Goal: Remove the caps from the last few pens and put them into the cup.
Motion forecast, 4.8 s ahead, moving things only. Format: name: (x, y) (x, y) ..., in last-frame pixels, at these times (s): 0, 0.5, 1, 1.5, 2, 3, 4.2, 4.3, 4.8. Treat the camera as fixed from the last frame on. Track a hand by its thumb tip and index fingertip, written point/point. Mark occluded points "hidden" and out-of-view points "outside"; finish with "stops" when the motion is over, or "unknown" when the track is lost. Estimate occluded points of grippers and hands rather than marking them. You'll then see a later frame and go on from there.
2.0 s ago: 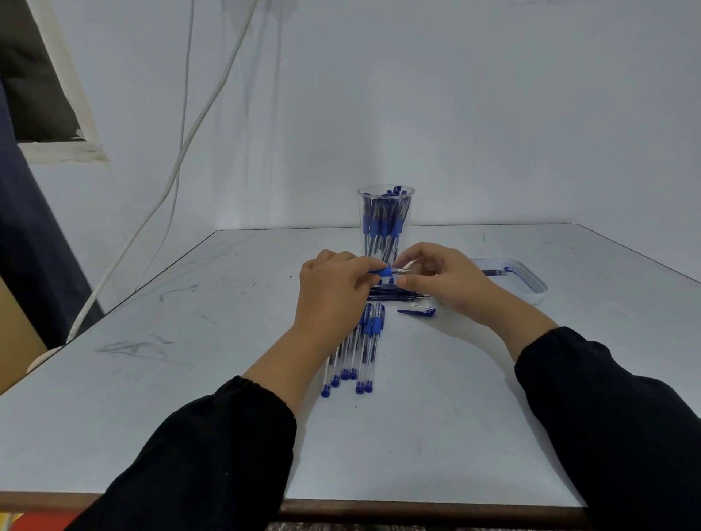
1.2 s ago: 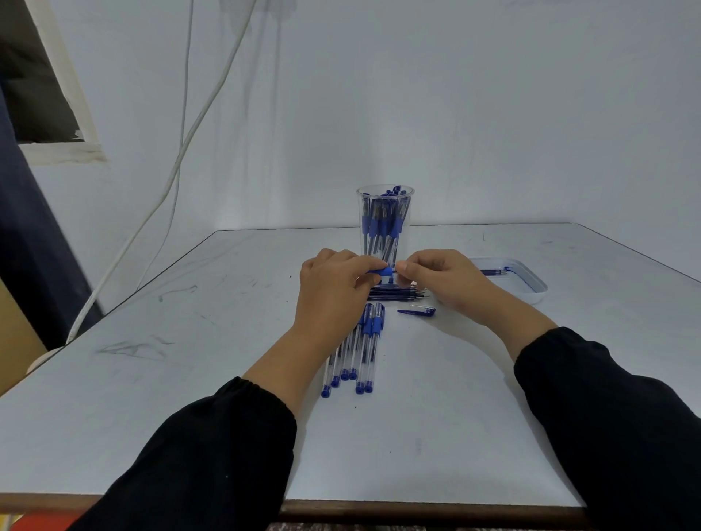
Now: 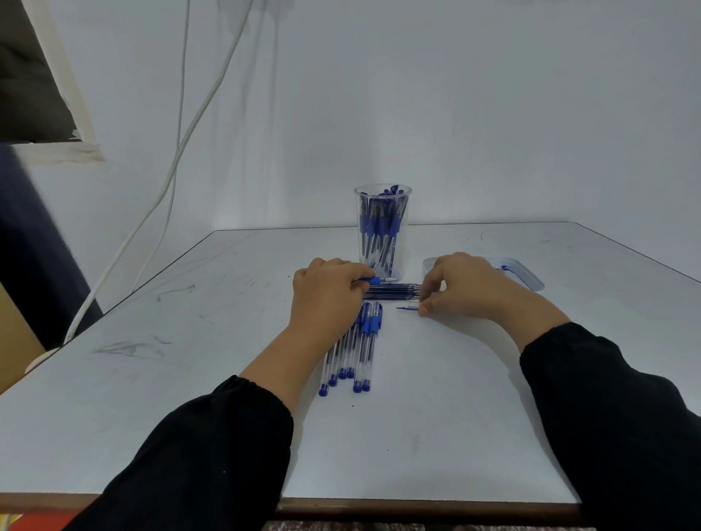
clear pen with blue grip: (342, 280) (345, 285) (352, 287) (347, 287) (350, 284) (433, 153) hidden hidden hidden
clear pen cap with blue clip: (415, 309) (405, 292) (402, 288) (395, 286) (395, 283) (474, 134) hidden hidden hidden
clear pen cap with blue clip: (378, 312) (378, 312) (378, 312) (378, 312) (378, 312) (378, 312) (378, 312) (378, 312) (400, 317)
left hand: (364, 270)/(374, 263) (365, 276)/(378, 269) (379, 278)/(386, 272) (392, 278)/(393, 270) (393, 274)/(396, 273) (382, 223)/(350, 192) (364, 261)/(355, 238) (352, 269)/(349, 246) (350, 276)/(349, 253)
right hand: (416, 306)/(418, 299) (404, 291)/(409, 286) (404, 294)/(405, 286) (397, 293)/(399, 285) (398, 289)/(399, 283) (469, 140)/(480, 126) (405, 243)/(397, 243) (392, 291)/(381, 289) (398, 320)/(385, 316)

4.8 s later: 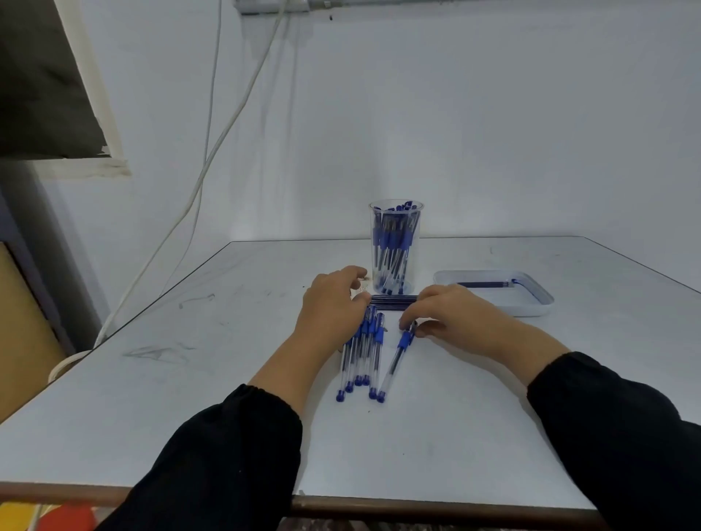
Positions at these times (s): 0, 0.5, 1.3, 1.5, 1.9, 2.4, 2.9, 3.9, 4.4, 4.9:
clear pen with blue grip: (398, 359) (416, 340) (368, 312) (365, 311) (361, 308) (349, 302) (354, 300) (365, 298) stops
clear pen cap with blue clip: (412, 327) (436, 314) (412, 311) (411, 306) (414, 302) (425, 314) stops
left hand: (364, 287)/(364, 265) (393, 287)/(395, 291) (404, 303)/(407, 302) (406, 300)/(408, 302) (414, 298)/(414, 296) (379, 285)/(391, 280) (378, 289)/(391, 286) (395, 289)/(398, 289) stops
right hand: (411, 330)/(398, 326) (438, 317)/(427, 315) (411, 318)/(406, 308) (412, 310)/(404, 304) (415, 306)/(408, 302) (435, 307)/(425, 303) (435, 307)/(421, 301) (410, 290)/(409, 304) (410, 299)/(408, 289) (413, 290)/(408, 292)

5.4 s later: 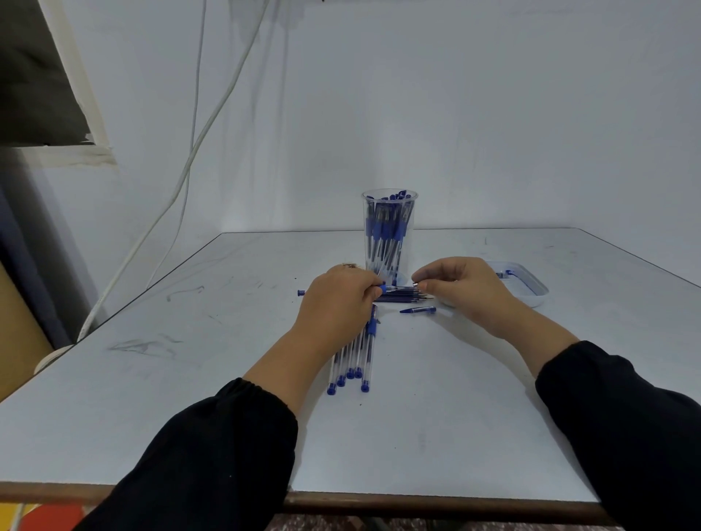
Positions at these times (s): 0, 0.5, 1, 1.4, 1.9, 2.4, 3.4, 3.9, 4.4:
clear pen with blue grip: (346, 290) (342, 291) (345, 290) (352, 290) (327, 281) (316, 274) (321, 277) (345, 287) (348, 288)
small silver pen tip cone: (418, 286) (427, 311) stops
blue ink refill: (396, 288) (391, 289) (394, 289) (402, 289) (427, 277) (410, 284) (395, 289) (397, 288) hidden
left hand: (378, 277)/(381, 279) (374, 276)/(377, 277) (366, 279)/(380, 272) (375, 282)/(388, 278) (350, 273)/(362, 265) (340, 264)/(351, 259) (346, 268)/(358, 263) (369, 280)/(381, 273) (373, 282)/(386, 274)
right hand: (420, 285)/(413, 280) (432, 309)/(419, 313) (423, 294)/(414, 291) (406, 288)/(401, 284) (439, 273)/(434, 276) (432, 276)/(427, 280) (418, 285)/(419, 284) (470, 277)/(466, 275) (485, 284)/(468, 284)

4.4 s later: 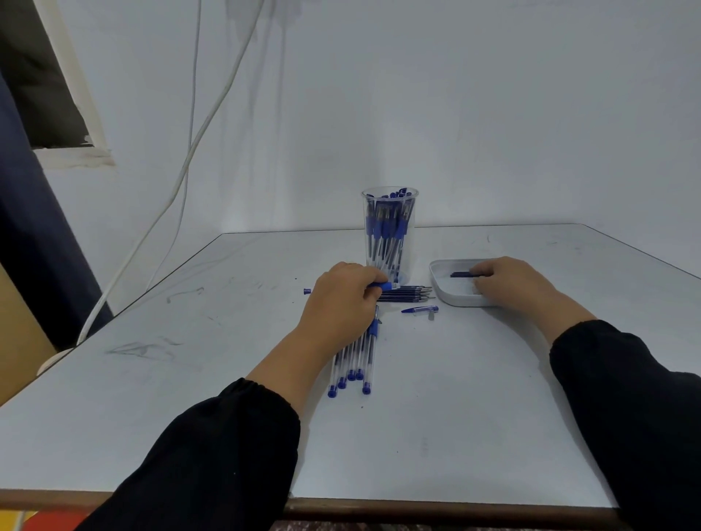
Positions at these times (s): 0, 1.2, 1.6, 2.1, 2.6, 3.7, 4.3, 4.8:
small silver pen tip cone: (432, 315) (432, 315) (432, 315) (432, 315) (432, 315) (432, 315) (431, 313) (418, 281)
blue ink refill: (475, 275) (460, 266) (436, 274) (425, 277) (400, 284) stops
left hand: (374, 282)/(387, 273) (369, 276)/(379, 266) (368, 273)/(377, 263) (366, 274)/(376, 264) (372, 281)/(384, 272) stops
right hand: (488, 282)/(470, 282) (452, 256)/(445, 262) (433, 263)/(425, 268) (433, 265)/(424, 271) (411, 271)/(400, 274) (417, 266)/(420, 292) (426, 292)/(425, 300) (417, 277)/(417, 274)

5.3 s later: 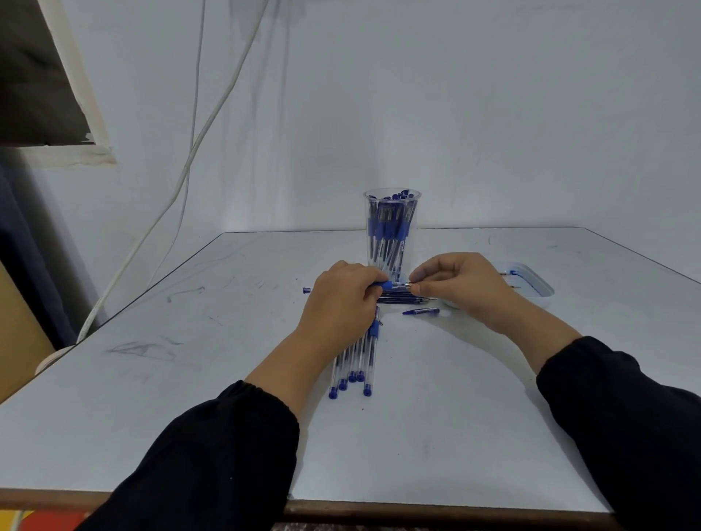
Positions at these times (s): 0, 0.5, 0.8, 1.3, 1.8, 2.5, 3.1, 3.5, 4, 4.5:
clear pen cap with blue clip: (422, 311) (422, 311) (422, 311) (422, 311) (422, 311) (422, 311) (417, 301) (408, 294) (407, 286) (407, 285)
right hand: (410, 290)/(409, 281) (409, 267)/(408, 295) (405, 290)/(405, 281) (403, 271)/(402, 293) (406, 269)/(413, 302) (408, 277)/(409, 284) (420, 298)/(413, 298) (413, 289)/(405, 289) (406, 298)/(413, 286) (409, 298)/(409, 284)

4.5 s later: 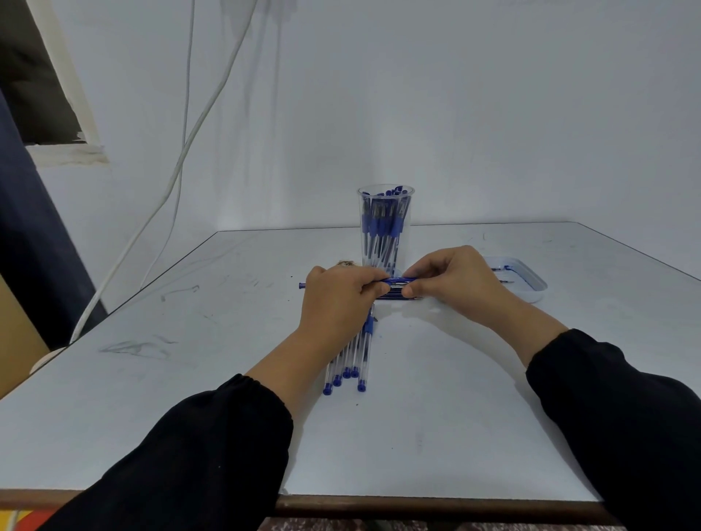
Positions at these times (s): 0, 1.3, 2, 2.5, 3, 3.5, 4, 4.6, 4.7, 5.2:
clear pen with blue grip: (357, 284) (370, 273) (423, 159) (389, 223) hidden hidden hidden hidden hidden hidden
clear pen cap with blue clip: (401, 281) (410, 260) (457, 139) (395, 181) hidden hidden hidden hidden hidden hidden
clear pen with blue grip: (366, 348) (366, 348) (366, 348) (366, 348) (366, 348) (366, 348) (379, 347) (387, 316) (373, 311) (355, 301)
left hand: (382, 274)/(387, 265) (374, 273)/(380, 259) (392, 222)/(356, 191) (396, 219)/(362, 200) (390, 228)/(358, 207) (357, 275)/(358, 254) (350, 272)/(353, 251) (382, 274)/(379, 293) (396, 290)/(388, 301) (386, 290)/(391, 282)
right hand: (402, 294)/(403, 280) (413, 268)/(414, 258) (454, 144)/(453, 130) (393, 177)/(390, 174) (405, 176)/(407, 172) (391, 308)/(379, 302) (390, 318)/(373, 310) (411, 303)/(402, 298) (412, 297)/(404, 294) (402, 299)/(397, 290)

